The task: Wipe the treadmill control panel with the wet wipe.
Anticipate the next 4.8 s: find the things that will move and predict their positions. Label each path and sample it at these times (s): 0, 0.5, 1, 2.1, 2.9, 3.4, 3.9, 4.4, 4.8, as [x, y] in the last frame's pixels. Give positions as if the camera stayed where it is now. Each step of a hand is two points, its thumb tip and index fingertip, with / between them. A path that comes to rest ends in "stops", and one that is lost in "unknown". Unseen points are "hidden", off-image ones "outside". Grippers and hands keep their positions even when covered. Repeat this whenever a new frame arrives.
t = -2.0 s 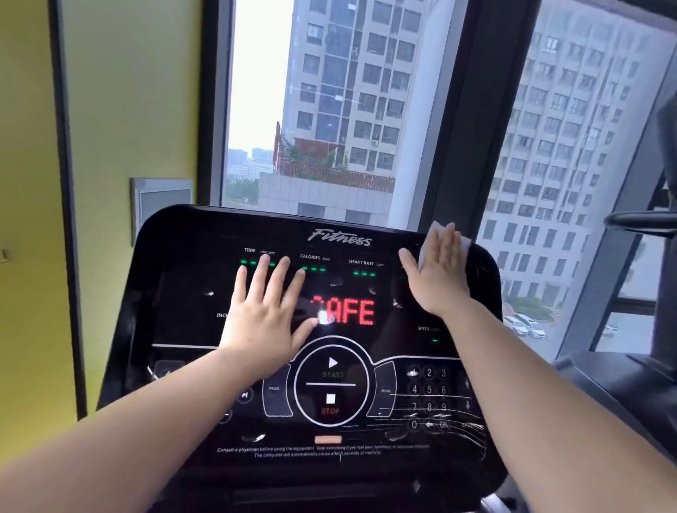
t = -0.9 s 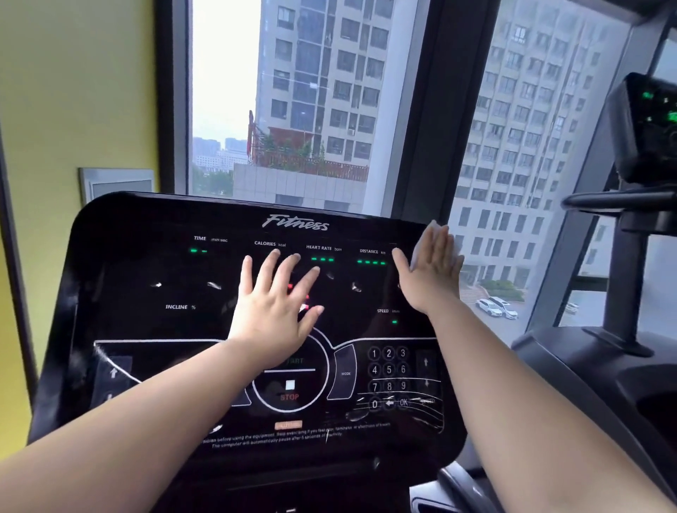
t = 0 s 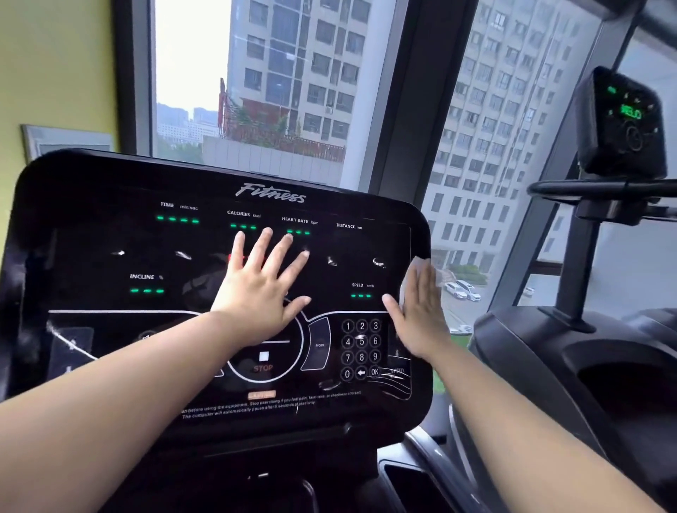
white wet wipe: [421, 280] [416, 308] [372, 269] [329, 276] [358, 256] [287, 256] [278, 246] [296, 241] [312, 234]
left hand: [310, 293]/[306, 244] [310, 296]/[308, 244] [311, 295]/[307, 244] [285, 285]/[282, 256] [215, 298]/[206, 259] [212, 298]/[207, 258] [211, 293]/[202, 256] [183, 278]/[174, 243] [166, 284]/[170, 247]
right hand: [384, 295]/[413, 262] [379, 324]/[409, 288] [327, 287]/[364, 249] [284, 303]/[317, 261] [326, 280]/[348, 236] [259, 293]/[271, 243] [226, 274]/[259, 224] [240, 257]/[291, 222] [272, 248]/[308, 213]

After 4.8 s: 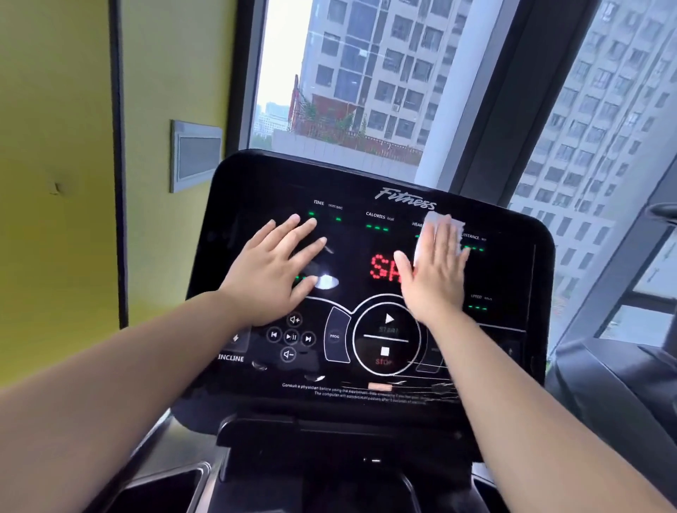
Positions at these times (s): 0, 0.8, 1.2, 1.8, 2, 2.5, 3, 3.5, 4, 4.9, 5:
white wet wipe: [439, 241] [386, 231] [447, 241] [406, 234] [318, 253] [356, 242] [352, 226] [338, 214] [310, 212] [292, 287] [326, 261]
left hand: [313, 273]/[312, 240] [309, 273]/[309, 245] [312, 267]/[314, 236] [257, 265]/[254, 230] [257, 264]/[254, 229] [257, 265]/[253, 229] [249, 260]/[247, 225] [229, 273]/[231, 242] [225, 270]/[224, 237] [233, 271]/[230, 232] [234, 280]/[235, 234]
right hand: [399, 251]/[435, 220] [332, 243]/[379, 212] [402, 248]/[444, 223] [354, 238]/[396, 212] [269, 284]/[304, 236] [301, 261]/[345, 223] [300, 239]/[341, 202] [287, 236]/[320, 190] [279, 249]/[289, 199] [273, 335]/[278, 286] [299, 301]/[309, 258]

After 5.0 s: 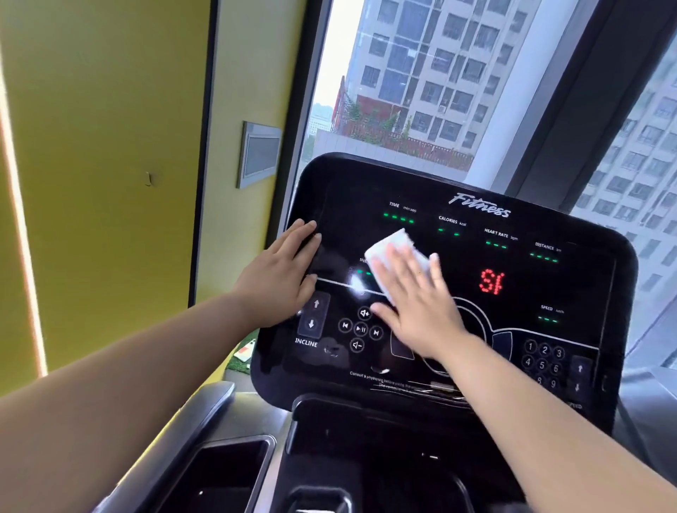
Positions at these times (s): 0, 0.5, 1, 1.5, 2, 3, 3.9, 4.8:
white wet wipe: [397, 260] [383, 313] [341, 340] [329, 338] [347, 332] [400, 360] [495, 351] [563, 328]
left hand: [318, 272]/[315, 230] [310, 307]/[303, 271] [292, 324]/[296, 294] [282, 349]/[285, 315] [285, 354]/[284, 316] [318, 378]/[319, 342] [346, 369]/[344, 336] [413, 386]/[410, 353]
right hand: [370, 296]/[378, 257] [356, 355]/[364, 308] [319, 393]/[322, 342] [284, 401]/[298, 335] [299, 390]/[320, 328] [386, 411]/[378, 365] [460, 390]/[468, 349] [522, 339]/[541, 308]

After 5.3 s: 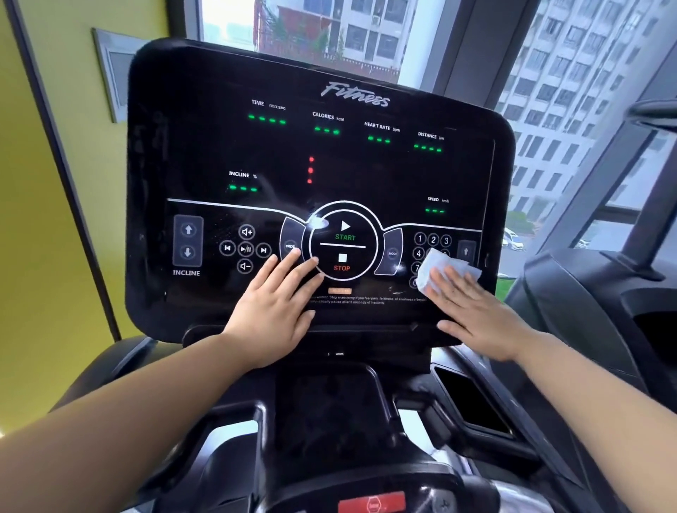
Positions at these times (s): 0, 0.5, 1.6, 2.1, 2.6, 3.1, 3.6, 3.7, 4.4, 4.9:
white wet wipe: [445, 274] [397, 274] [423, 274] [448, 262] [463, 227] [465, 228] [447, 286] [448, 308] [473, 300] [517, 211]
left hand: [311, 308]/[311, 277] [308, 311]/[311, 274] [375, 298]/[373, 267] [374, 297]/[370, 267] [388, 285]/[380, 257] [402, 291]/[393, 262] [407, 304]/[398, 273] [418, 309]/[413, 274] [469, 322]/[470, 301] [422, 303]/[433, 261]
right hand: [434, 312]/[426, 277] [393, 316]/[378, 281] [400, 319]/[403, 274] [416, 303]/[424, 261] [427, 255]/[445, 218] [438, 254]/[450, 217] [464, 319]/[437, 283] [472, 331]/[441, 302] [471, 298]/[460, 288] [523, 220]/[516, 207]

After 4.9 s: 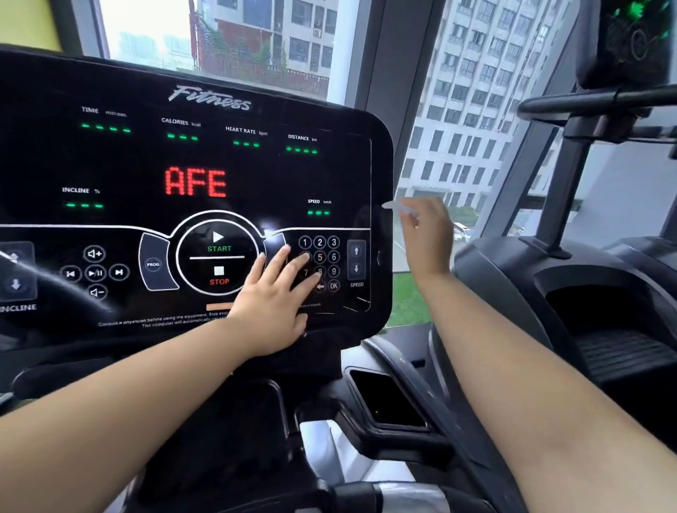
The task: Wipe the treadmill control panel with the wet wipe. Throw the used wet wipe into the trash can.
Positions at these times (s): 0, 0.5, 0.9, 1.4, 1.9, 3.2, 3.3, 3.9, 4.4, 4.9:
white wet wipe: [399, 206] [378, 268] [373, 236] [374, 250] [375, 295] outside outside hidden hidden hidden
left hand: [311, 308]/[321, 264] [303, 316]/[318, 270] [302, 315]/[319, 271] [298, 321]/[314, 280] [280, 329]/[293, 290] outside outside unknown
right hand: [405, 214]/[398, 203] [369, 271]/[372, 270] [369, 238]/[371, 240] [375, 260]/[375, 257] [375, 295]/[374, 298] outside outside unknown

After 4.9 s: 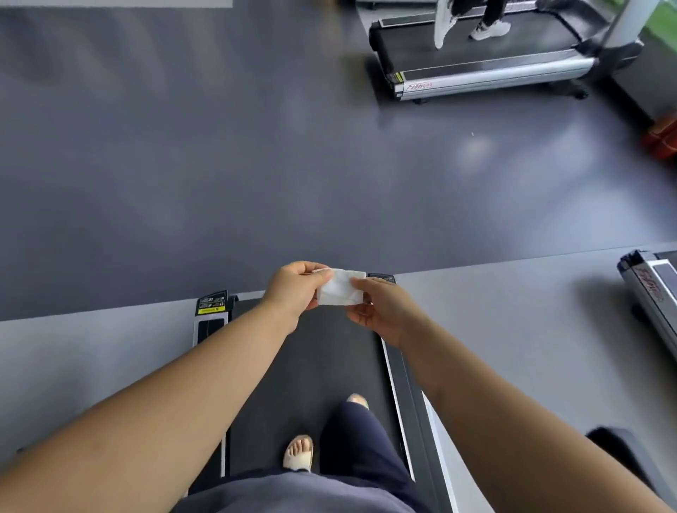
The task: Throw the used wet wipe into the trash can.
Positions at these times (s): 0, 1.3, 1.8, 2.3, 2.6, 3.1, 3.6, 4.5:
white wet wipe: [341, 287] [368, 101] [426, 120] [522, 175] [591, 238] outside outside outside
left hand: [329, 270]/[328, 271] [366, 91]/[364, 89] [428, 114]/[427, 112] [529, 170]/[529, 170] [602, 236]/[603, 234] outside outside outside
right hand: [350, 283]/[346, 284] [375, 103]/[372, 103] [431, 123]/[429, 121] [523, 180]/[523, 178] [591, 244]/[590, 242] outside outside outside

